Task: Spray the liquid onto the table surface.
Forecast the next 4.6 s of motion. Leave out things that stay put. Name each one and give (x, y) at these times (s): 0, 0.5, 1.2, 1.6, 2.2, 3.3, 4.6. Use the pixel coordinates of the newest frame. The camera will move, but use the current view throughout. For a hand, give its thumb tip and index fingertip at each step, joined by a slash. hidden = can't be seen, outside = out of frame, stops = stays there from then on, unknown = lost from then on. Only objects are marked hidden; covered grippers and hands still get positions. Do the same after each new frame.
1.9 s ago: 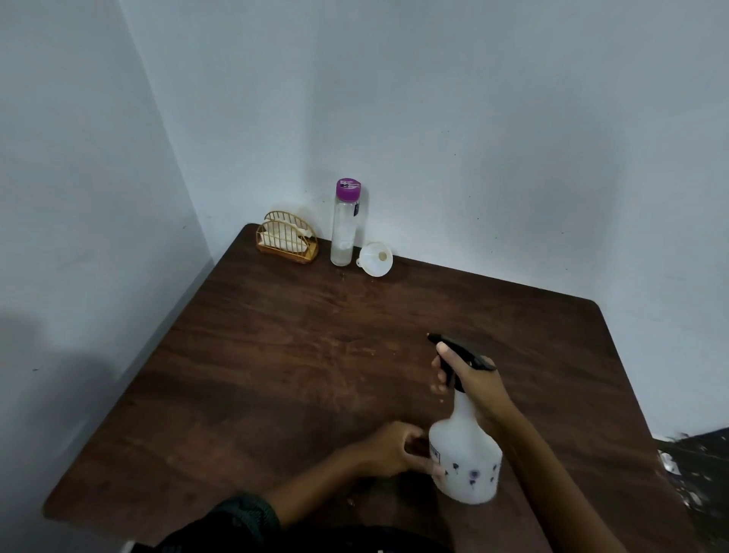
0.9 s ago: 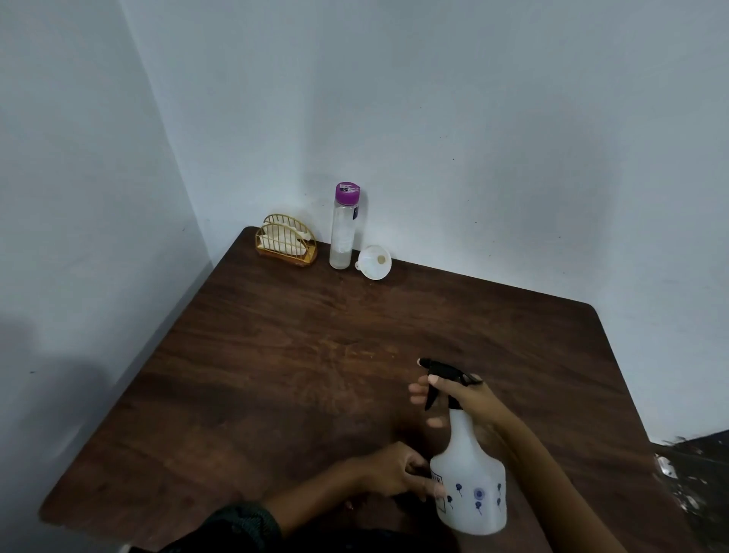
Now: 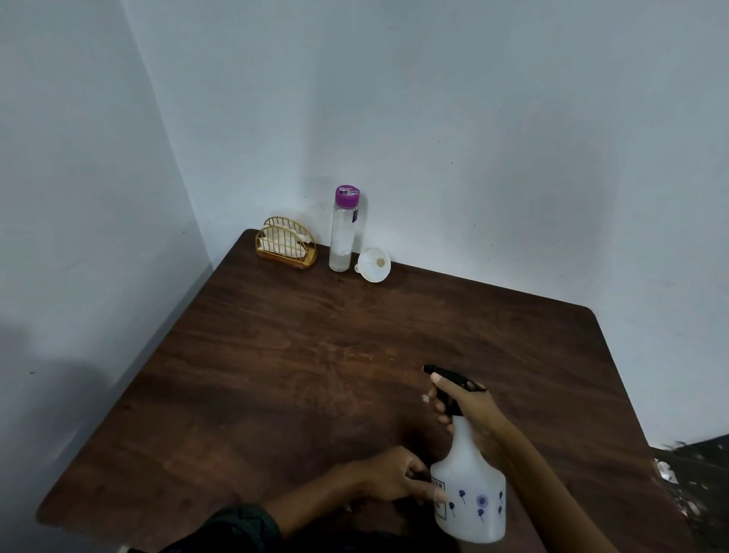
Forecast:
white spray bottle with black trigger: (467, 468) (470, 455) (497, 467) (480, 459) (471, 440) (466, 456) (465, 459)
left hand: (449, 491)/(436, 491) (451, 473)/(450, 467) (445, 435)/(449, 431) (440, 368)/(444, 336) (422, 397)/(432, 384) (434, 358)/(443, 357) (413, 371)/(425, 372)
right hand: (430, 377)/(427, 395) (442, 372)/(435, 374) (466, 373)/(458, 390) (455, 369)/(439, 378) (440, 361)/(438, 378) (434, 371)/(427, 385) (432, 381)/(430, 387)

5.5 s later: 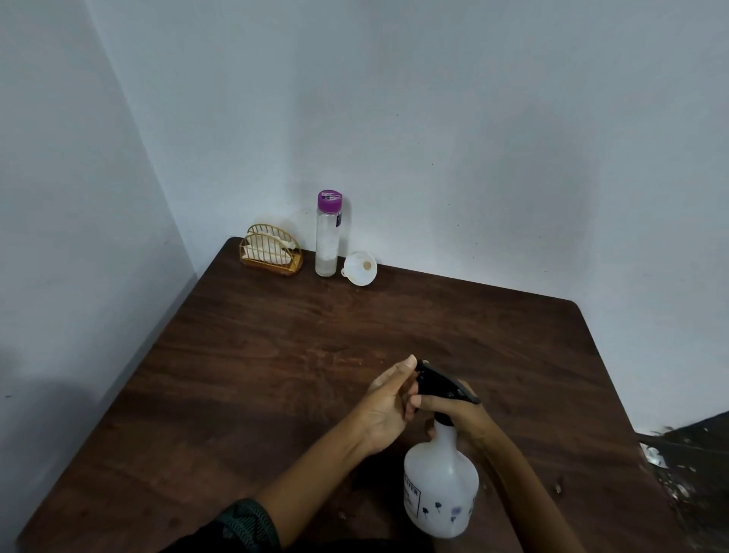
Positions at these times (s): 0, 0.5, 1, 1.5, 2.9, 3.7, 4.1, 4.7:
white spray bottle with black trigger: (442, 462) (437, 465) (456, 461) (471, 450) (485, 470) (453, 443) (459, 434) (466, 432)
left hand: (423, 360)/(428, 365) (409, 369)/(423, 359) (320, 416)/(292, 371) (317, 425)/(286, 371) stops
right hand: (409, 400)/(406, 396) (407, 401)/(401, 379) (408, 377)/(403, 391) (427, 367)/(426, 385) (448, 380)/(439, 405) (432, 374)/(433, 383) (435, 363)/(438, 377) (415, 365)/(412, 385)

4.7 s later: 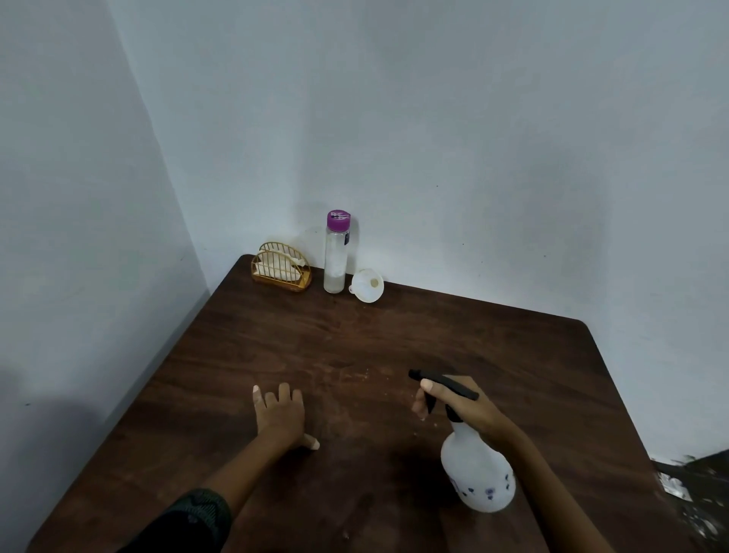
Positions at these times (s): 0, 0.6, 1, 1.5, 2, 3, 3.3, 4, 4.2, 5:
white spray bottle with black trigger: (470, 449) (464, 451) (467, 456) (461, 454) (461, 456) (453, 445) (453, 442) (466, 463) (481, 473) (525, 486)
left hand: (319, 441)/(294, 388) (319, 441)/(293, 388) (319, 440)/(293, 387) (320, 441)/(295, 387) (356, 393)/(350, 369) (371, 403)/(380, 387) (411, 446)/(413, 409) (442, 484)/(446, 452) (452, 495)/(455, 464) (501, 507)/(502, 471)
right hand: (420, 380)/(416, 401) (433, 360)/(425, 396) (441, 365)/(430, 398) (451, 360)/(430, 388) (440, 363)/(420, 392) (432, 363)/(424, 381) (428, 357)/(417, 382) (424, 370)/(413, 389) (429, 380)/(416, 395) (489, 391)/(476, 406)

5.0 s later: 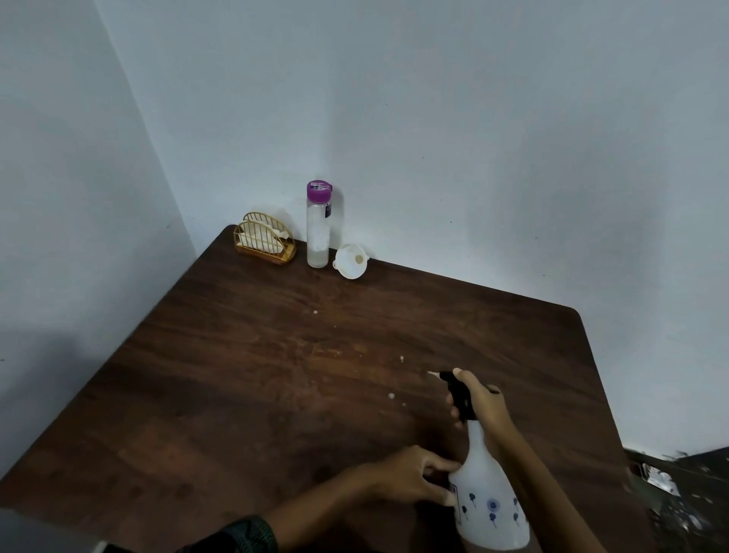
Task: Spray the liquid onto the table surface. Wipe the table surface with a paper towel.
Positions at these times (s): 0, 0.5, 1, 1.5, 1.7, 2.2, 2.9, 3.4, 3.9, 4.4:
white spray bottle with black trigger: (483, 470) (483, 472) (489, 462) (500, 480) (500, 461) (462, 282) (430, 264) stops
left hand: (453, 489)/(461, 454) (452, 487)/(458, 467) (458, 482)/(465, 454) (471, 493)/(477, 473) (461, 467)/(467, 446) (330, 369)/(329, 332) (316, 382)/(322, 334) (314, 351)/(311, 323) (230, 303)/(234, 285) (230, 302)/(231, 286)
right hand: (456, 373)/(442, 388) (425, 383)/(418, 408) (449, 370)/(437, 392) (474, 384)/(462, 401) (474, 368)/(463, 383) (450, 255)/(460, 245) (423, 247)/(427, 235) (431, 283)/(429, 277) (274, 236)/(274, 229) (276, 230)/(283, 228)

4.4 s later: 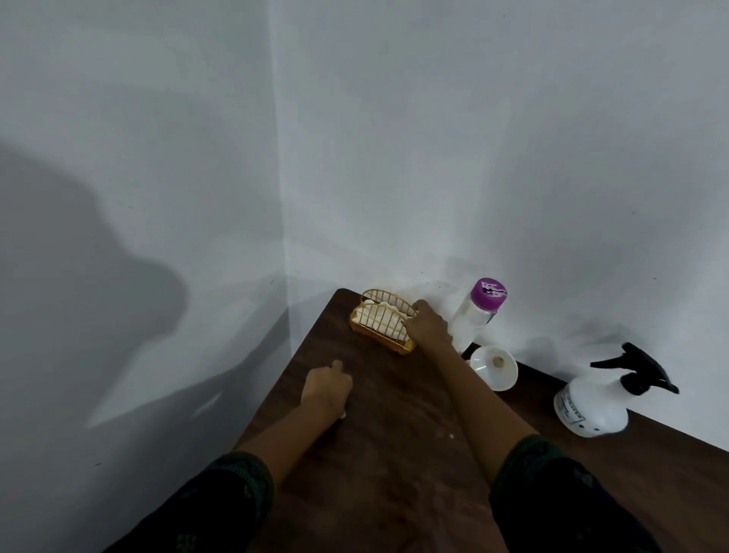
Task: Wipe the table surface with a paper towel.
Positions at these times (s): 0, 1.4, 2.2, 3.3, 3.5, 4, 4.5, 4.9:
white paper towel: hidden outside outside outside (585, 523) outside (468, 494) (569, 535)
left hand: (343, 404)/(343, 378) outside outside/(424, 484) (437, 549)/(407, 465) (435, 548)/(407, 463) (419, 532)/(397, 458) (409, 514)/(392, 456) (376, 507)/(355, 434)
right hand: (407, 317)/(410, 310) outside outside outside (531, 534)/(560, 487) outside (419, 531)/(446, 464) (508, 539)/(550, 501)

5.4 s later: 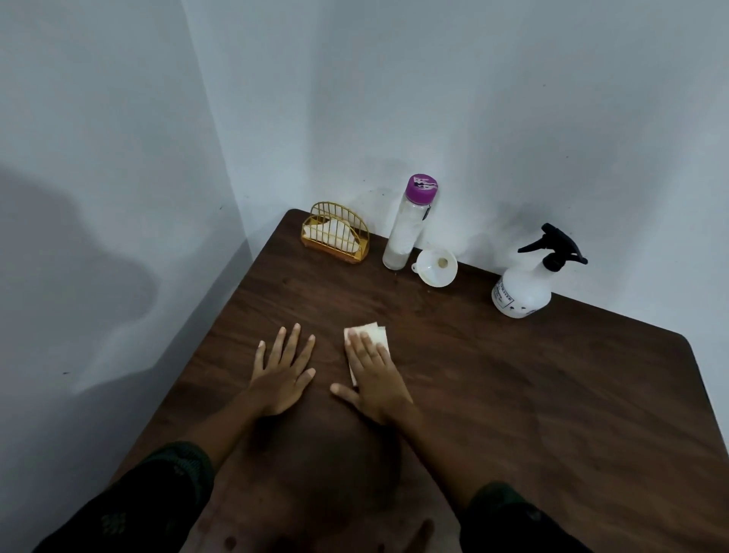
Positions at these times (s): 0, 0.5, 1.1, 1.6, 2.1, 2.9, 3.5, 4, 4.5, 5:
white paper towel: (367, 348) (563, 398) (383, 429) (599, 548) outside outside (393, 541) outside (430, 429) outside
left hand: (313, 367)/(310, 333) (322, 378)/(308, 334) (323, 376)/(311, 333) (358, 395)/(344, 355) (405, 430)/(392, 386) (400, 433)/(389, 387) (334, 439)/(330, 395) (343, 453)/(341, 405) (306, 446)/(312, 402) (381, 474)/(396, 453)
right hand: (331, 384)/(350, 335) (518, 400)/(554, 378) (334, 465)/(367, 411) (540, 547)/(579, 511) outside outside outside/(376, 523) outside (387, 438)/(421, 401) outside/(445, 533)

